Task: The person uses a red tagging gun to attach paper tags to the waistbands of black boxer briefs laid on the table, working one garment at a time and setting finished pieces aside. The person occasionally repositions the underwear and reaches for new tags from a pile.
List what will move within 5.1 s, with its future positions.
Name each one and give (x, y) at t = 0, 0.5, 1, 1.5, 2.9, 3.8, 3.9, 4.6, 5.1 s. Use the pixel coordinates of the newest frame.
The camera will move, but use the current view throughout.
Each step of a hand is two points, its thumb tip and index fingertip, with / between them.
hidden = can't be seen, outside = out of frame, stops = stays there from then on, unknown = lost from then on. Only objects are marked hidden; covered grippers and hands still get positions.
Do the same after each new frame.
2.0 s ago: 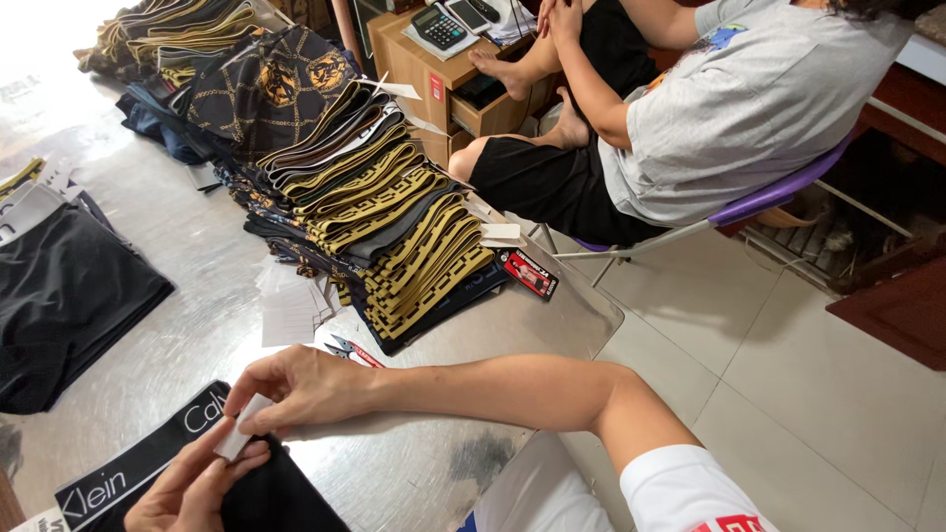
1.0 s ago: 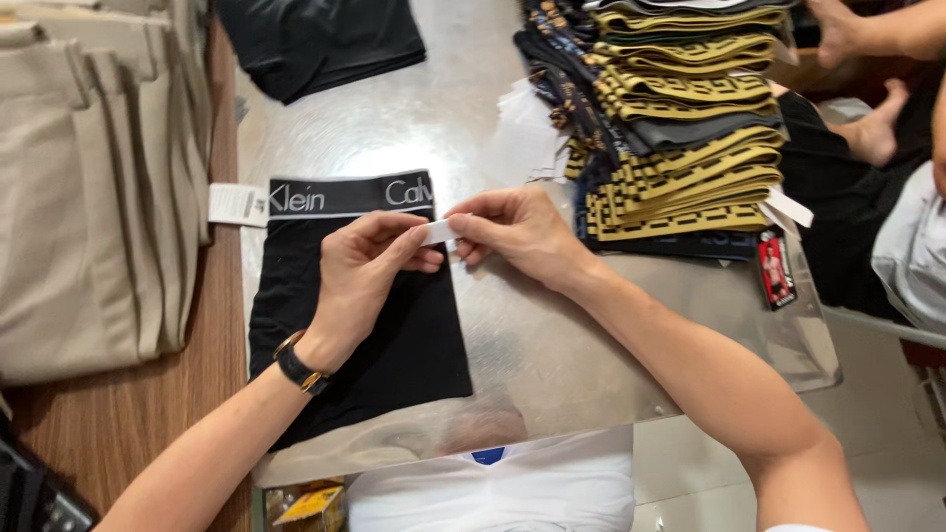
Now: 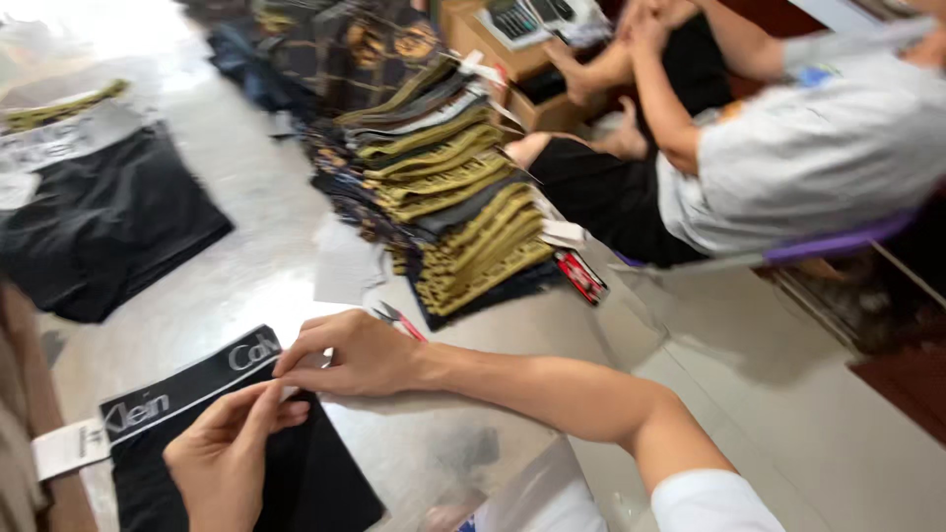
folded white paper slip: (290, 387) (287, 380) (296, 393) (269, 376) (235, 288) (223, 267) (229, 268) (236, 270) (239, 273)
red thread snips: (399, 321) (399, 321) (399, 321) (399, 321) (263, 274) (278, 283) stops
left hand: (275, 388)/(278, 376) (262, 395)/(263, 391) (274, 393)/(272, 385) (267, 389)/(287, 387) (239, 301)/(240, 287) (236, 282)/(217, 271) (239, 284)/(223, 273) (244, 285)/(228, 275) (250, 288)/(234, 278)
right hand: (286, 381)/(275, 371) (305, 361)/(300, 352) (302, 381)/(298, 373) (305, 390)/(307, 377) (282, 281)/(269, 298) (294, 289)/(283, 303) stops

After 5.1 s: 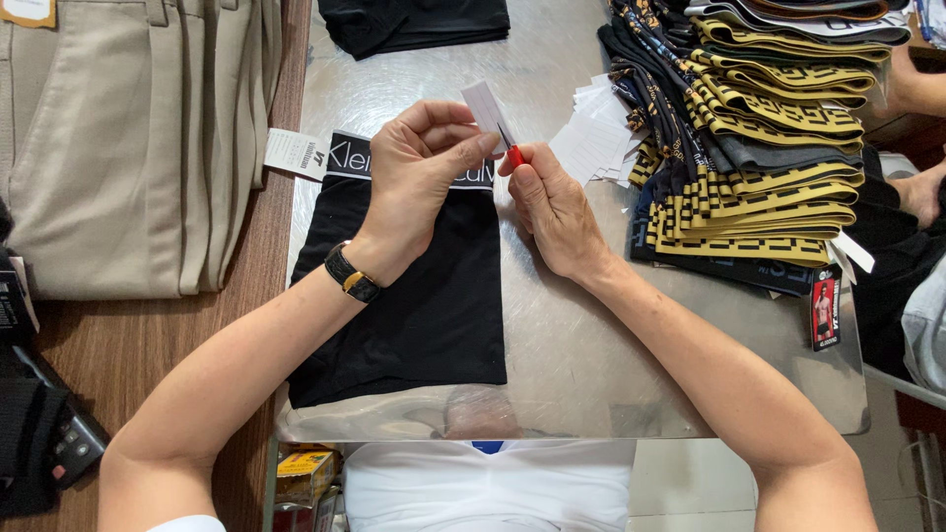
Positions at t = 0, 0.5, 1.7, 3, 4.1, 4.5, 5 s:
folded white paper slip: (485, 117) (487, 120) (499, 139) (497, 156) (485, 159) (494, 146) (497, 149)
red thread snips: (513, 152) (514, 154) (516, 152) (561, 144) (520, 146) (518, 154) (511, 161)
left hand: (486, 139)/(475, 118) (490, 145)/(479, 125) (496, 155)/(498, 140) (489, 149)/(495, 145) (480, 162)/(485, 141) (482, 155)/(491, 143) (488, 160)/(498, 151)
right hand: (522, 167)/(501, 177) (523, 168)/(502, 180) (526, 169)/(502, 175) (575, 138)/(549, 163) (522, 157)/(506, 156) (527, 168)/(506, 173) (515, 177)/(494, 172)

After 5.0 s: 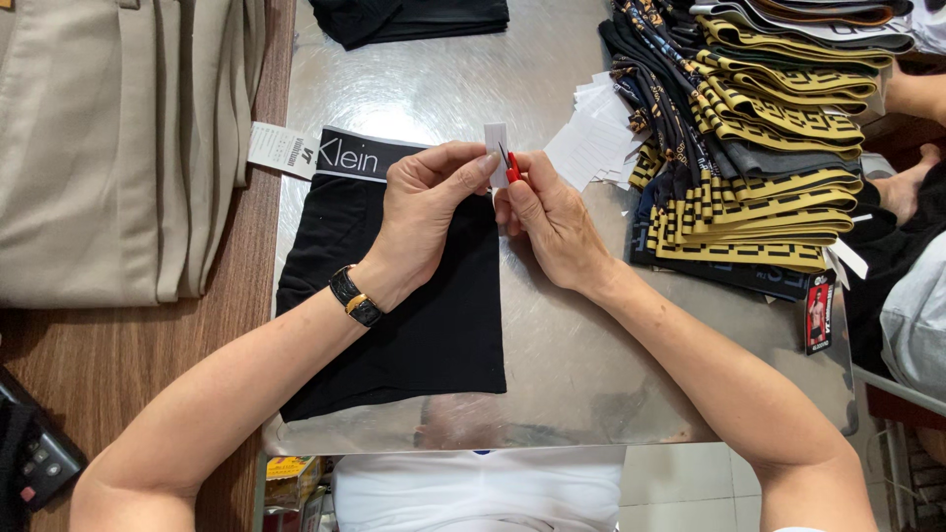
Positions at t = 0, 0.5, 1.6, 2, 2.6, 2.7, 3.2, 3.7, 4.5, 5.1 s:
folded white paper slip: (497, 154) (497, 159) (498, 160) (497, 163) (487, 172) (484, 172) (442, 120) (462, 140) (434, 145) (467, 121)
red thread snips: (511, 167) (513, 168) (513, 168) (512, 167) (510, 166) (508, 166) (544, 145) (597, 264) (491, 163) (485, 142)
left hand: (487, 165)/(497, 155) (489, 171)/(499, 161) (488, 168)/(497, 161) (488, 171)/(497, 165) (480, 173)/(489, 166) (477, 170)/(486, 164) (438, 119)/(448, 115) (461, 149)/(453, 99) (430, 136)/(441, 130) (458, 121)/(468, 115)
right hand: (515, 184)/(492, 177) (517, 185)/(496, 186) (523, 181)/(500, 187) (521, 179)/(496, 180) (517, 177)/(498, 190) (515, 175)/(498, 191) (547, 154)/(547, 168) (615, 279)/(599, 288) (492, 159)/(468, 159) (491, 156)/(467, 145)

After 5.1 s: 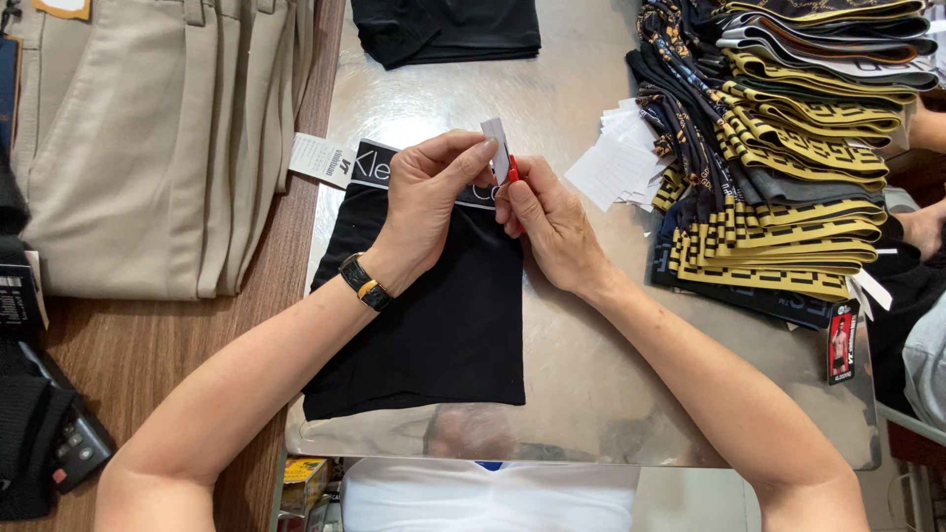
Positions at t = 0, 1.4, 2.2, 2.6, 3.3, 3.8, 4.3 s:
folded white paper slip: (495, 149) (504, 163) (514, 194) (502, 159) (483, 150) (485, 155) (488, 156)
red thread snips: (511, 170) (519, 177) (573, 146) (553, 171) (517, 196) stops
left hand: (486, 150)/(496, 144) (494, 167)/(503, 164) (510, 189)/(518, 191) (503, 180)/(508, 179) (483, 161)/(483, 168) (485, 163)/(486, 168) (488, 168)/(491, 171)
right hand: (517, 184)/(494, 172) (523, 184)/(495, 190) (557, 162)/(540, 149) (532, 174)/(527, 188) (527, 194)/(497, 210) (525, 191)/(500, 213) (529, 192)/(511, 221)

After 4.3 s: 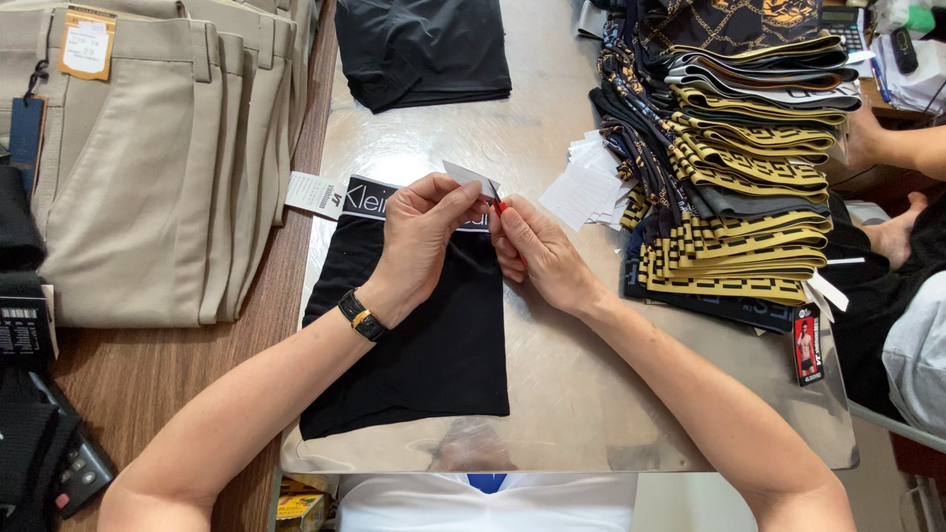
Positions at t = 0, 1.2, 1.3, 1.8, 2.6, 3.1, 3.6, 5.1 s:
folded white paper slip: (470, 179) (473, 188) (470, 184) (425, 153) (436, 154) (436, 153) (440, 157) (446, 168)
red thread snips: (500, 207) (500, 206) (508, 198) (470, 158) (634, 384) (639, 294) (608, 220) (607, 362)
square white paper slip: (575, 197) (575, 197) (575, 197) (575, 197) (575, 197) (575, 197) (575, 197) (577, 295)
left hand: (470, 189)/(474, 192) (475, 197)/(477, 205) (474, 193)/(476, 202) (428, 156)/(432, 166) (440, 158)/(441, 166) (442, 160)/(443, 167) (446, 165)/(448, 172) (451, 174)/(454, 181)
right hand: (508, 209)/(494, 237) (507, 207)/(499, 237) (515, 199)/(504, 230) (479, 177)/(452, 161) (652, 392)/(624, 340) (620, 302)/(620, 290) (608, 234)/(627, 226) (616, 378)/(607, 319)

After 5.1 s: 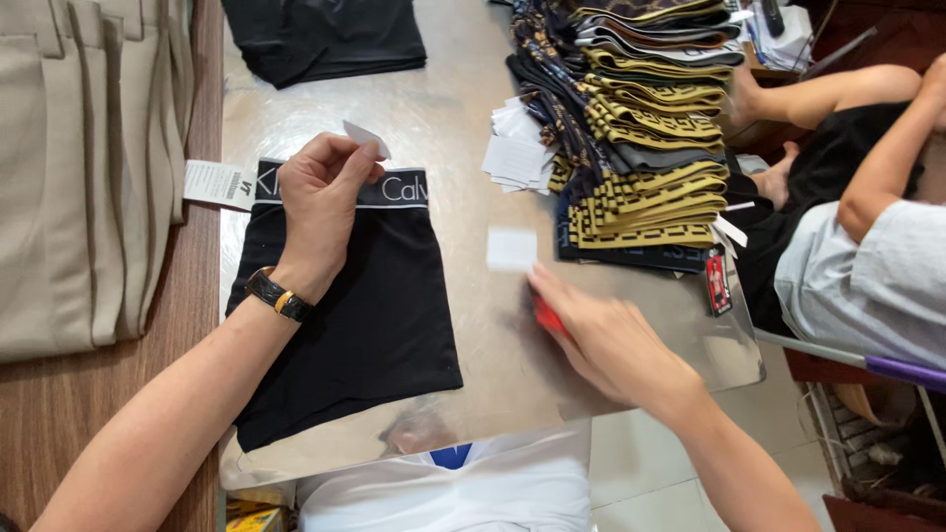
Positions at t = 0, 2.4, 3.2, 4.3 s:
folded white paper slip: (367, 139) (397, 154) (432, 163) (424, 150)
red thread snips: (547, 312) hidden (478, 170) (447, 186)
square white paper slip: (511, 248) (517, 183) stops
left hand: (372, 145)/(377, 152) (402, 158)/(404, 151) (431, 182)/(435, 172) (413, 160)/(423, 164)
right hand: (556, 325)/(542, 272) (919, 478)/(807, 482) (439, 194)/(436, 197) (461, 184)/(444, 213)

